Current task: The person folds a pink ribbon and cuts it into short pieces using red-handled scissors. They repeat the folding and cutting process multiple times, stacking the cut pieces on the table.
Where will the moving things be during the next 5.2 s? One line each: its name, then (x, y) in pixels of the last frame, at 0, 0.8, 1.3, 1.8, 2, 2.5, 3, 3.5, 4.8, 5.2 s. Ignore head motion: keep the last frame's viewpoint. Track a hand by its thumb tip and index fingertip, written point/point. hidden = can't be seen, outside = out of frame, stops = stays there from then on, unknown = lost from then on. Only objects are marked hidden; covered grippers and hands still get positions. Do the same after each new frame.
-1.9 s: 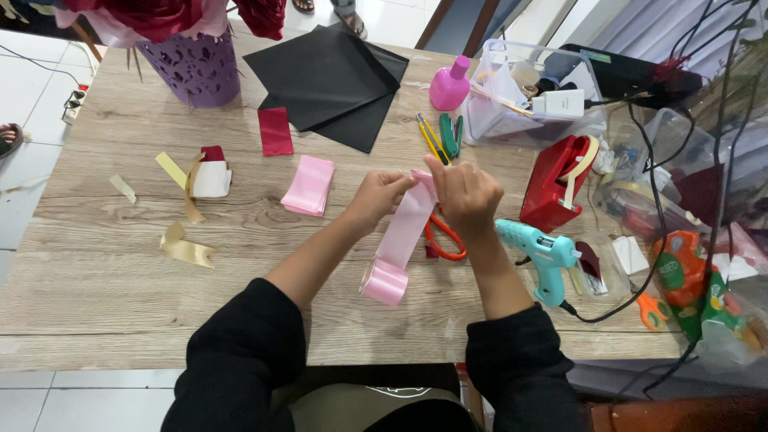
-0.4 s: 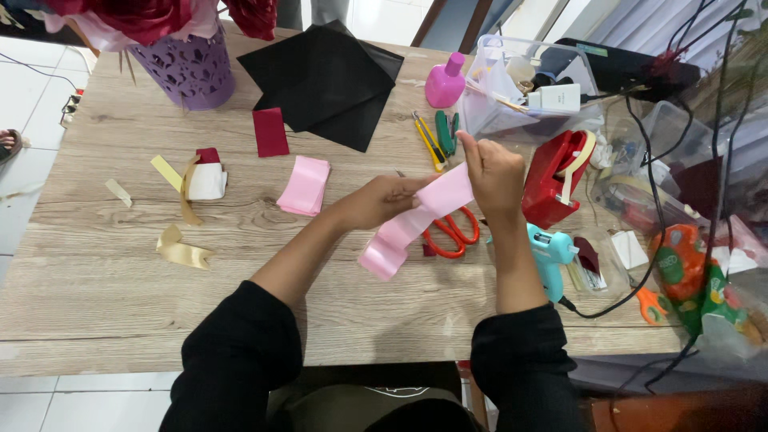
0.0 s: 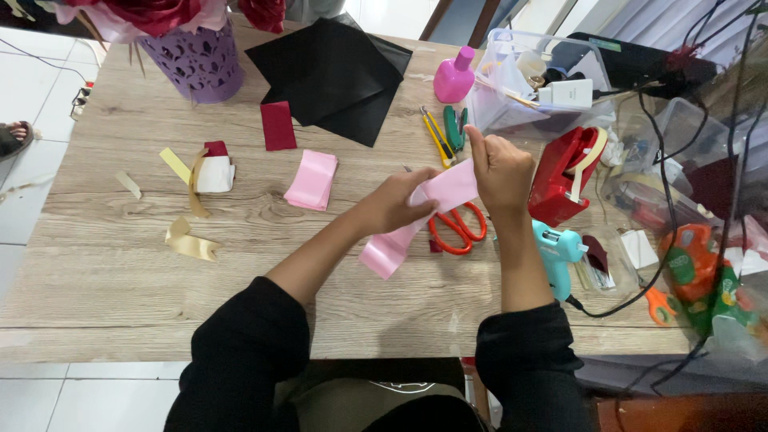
pink satin ribbon with roll: (422, 209) (414, 222) (398, 188) (402, 190) (403, 189) (403, 190) (398, 187) (397, 185) (393, 200) (393, 198)
left hand: (439, 209)/(445, 181) (434, 201)/(448, 164) (401, 160)/(390, 125) (400, 164)/(392, 133) (404, 165)/(396, 132) (408, 167)/(405, 137) (399, 165)/(389, 133) (397, 158)/(387, 129) (389, 166)/(389, 177) (390, 171)/(405, 165)
right hand: (464, 129)/(485, 163) (459, 137)/(480, 171) (437, 144)/(447, 125) (433, 153)/(441, 128) (434, 154)/(445, 125) (432, 162)/(435, 136) (417, 161)/(426, 148) (413, 166)/(416, 166) (425, 159)/(442, 152) (428, 158)/(437, 145)

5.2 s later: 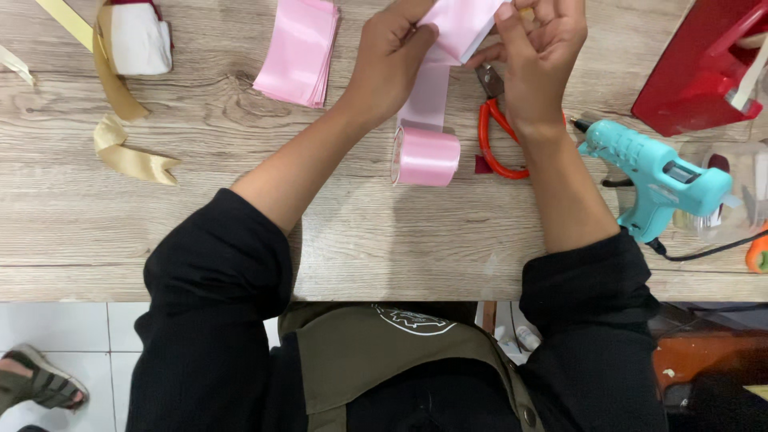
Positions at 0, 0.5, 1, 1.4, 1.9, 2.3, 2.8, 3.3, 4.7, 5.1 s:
pink satin ribbon with roll: (430, 82) (434, 73) (434, 80) (432, 76) (435, 119) (440, 126) (432, 119) (435, 118) (444, 129) (444, 123)
small white card: (480, 35) (488, 27) (492, 27) (500, 18) (476, 104) (477, 112) (476, 86) (481, 89) (488, 122) (485, 110)
left hand: (429, 29)/(458, 17) (430, 16)/outside (442, 33)/outside (442, 32)/outside (416, 131)/(422, 58) (426, 135)/(429, 70) (421, 112)/(422, 76) (419, 116)/(423, 90) (433, 123)/(444, 102) (428, 113)/(437, 93)
right hand: (502, 4)/outside (499, 1)/outside (509, 0)/outside (510, 2)/outside (471, 105)/(505, 55) (481, 103)/(494, 56) (456, 136)/(464, 118) (462, 137)/(470, 122) (504, 95)/(508, 69) (495, 94)/(505, 58)

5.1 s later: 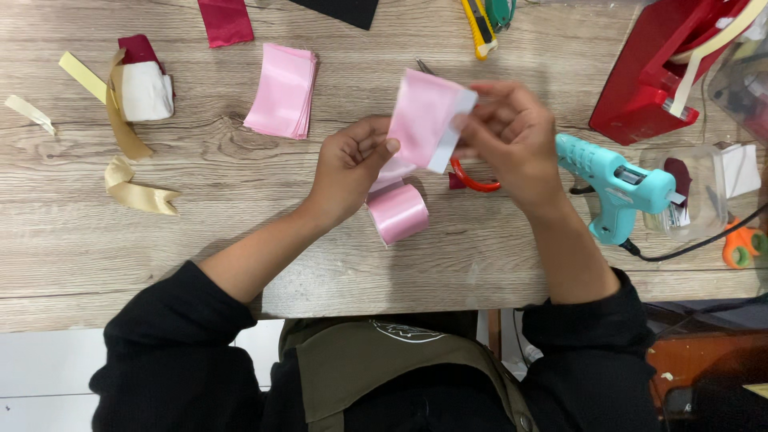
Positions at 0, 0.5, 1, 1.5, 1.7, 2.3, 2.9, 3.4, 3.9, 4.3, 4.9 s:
pink satin ribbon with roll: (415, 146) (408, 146) (409, 152) (412, 154) (416, 125) (405, 106) (411, 104) (407, 105) (401, 108) (405, 110) (403, 116)
small white card: (450, 133) (440, 126) (435, 131) (437, 147) (444, 127) (386, 98) (396, 100) (403, 102) (434, 78) (437, 69) (443, 84)
left hand: (401, 139)/(408, 121) (398, 152)/(383, 95) (398, 152)/(381, 75) (403, 148)/(393, 76) (407, 101)/(414, 83) (380, 39)/(396, 54) (388, 39)/(388, 65) (380, 43)/(382, 67) (370, 36)/(371, 65) (380, 43)/(381, 66) (382, 47)/(379, 65)
right hand: (455, 119)/(463, 88) (433, 145)/(440, 126) (439, 136)/(452, 95) (446, 121)/(445, 93) (455, 91)/(464, 80) (434, 42)/(445, 70) (434, 34)/(433, 60) (441, 34)/(438, 63) (478, 2)/(475, 39) (423, 34)/(436, 70) (413, 52)/(426, 85)

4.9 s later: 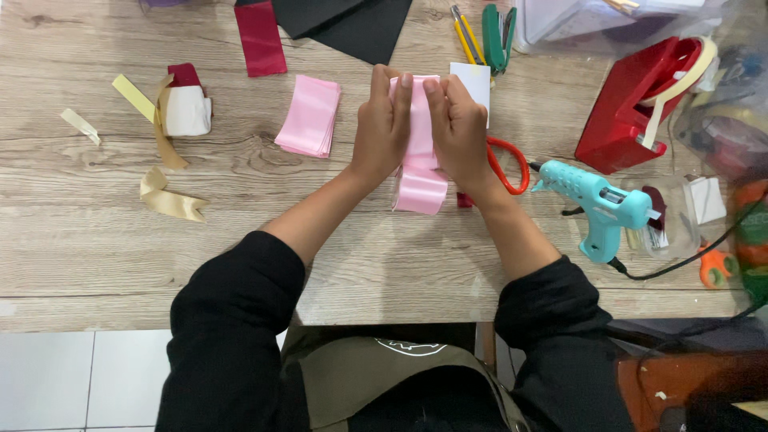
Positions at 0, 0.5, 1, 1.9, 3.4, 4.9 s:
pink satin ribbon with roll: (420, 138) (447, 116) (448, 122) (446, 159) (446, 118) (453, 117)
red-handled scissors: (497, 158) (497, 158) (497, 158) (497, 158) (486, 173) (499, 200)
left hand: (407, 79)/(401, 94) (451, 139)/(453, 67) (439, 134)/(463, 113) (435, 161)/(465, 153) (426, 142)/(455, 114) (407, 160)/(450, 137)
right hand: (431, 85)/(440, 113) (489, 59)/(486, 92) (493, 60)/(486, 91) (445, 92)/(492, 114) (482, 185)/(483, 150) (461, 201)/(453, 181)

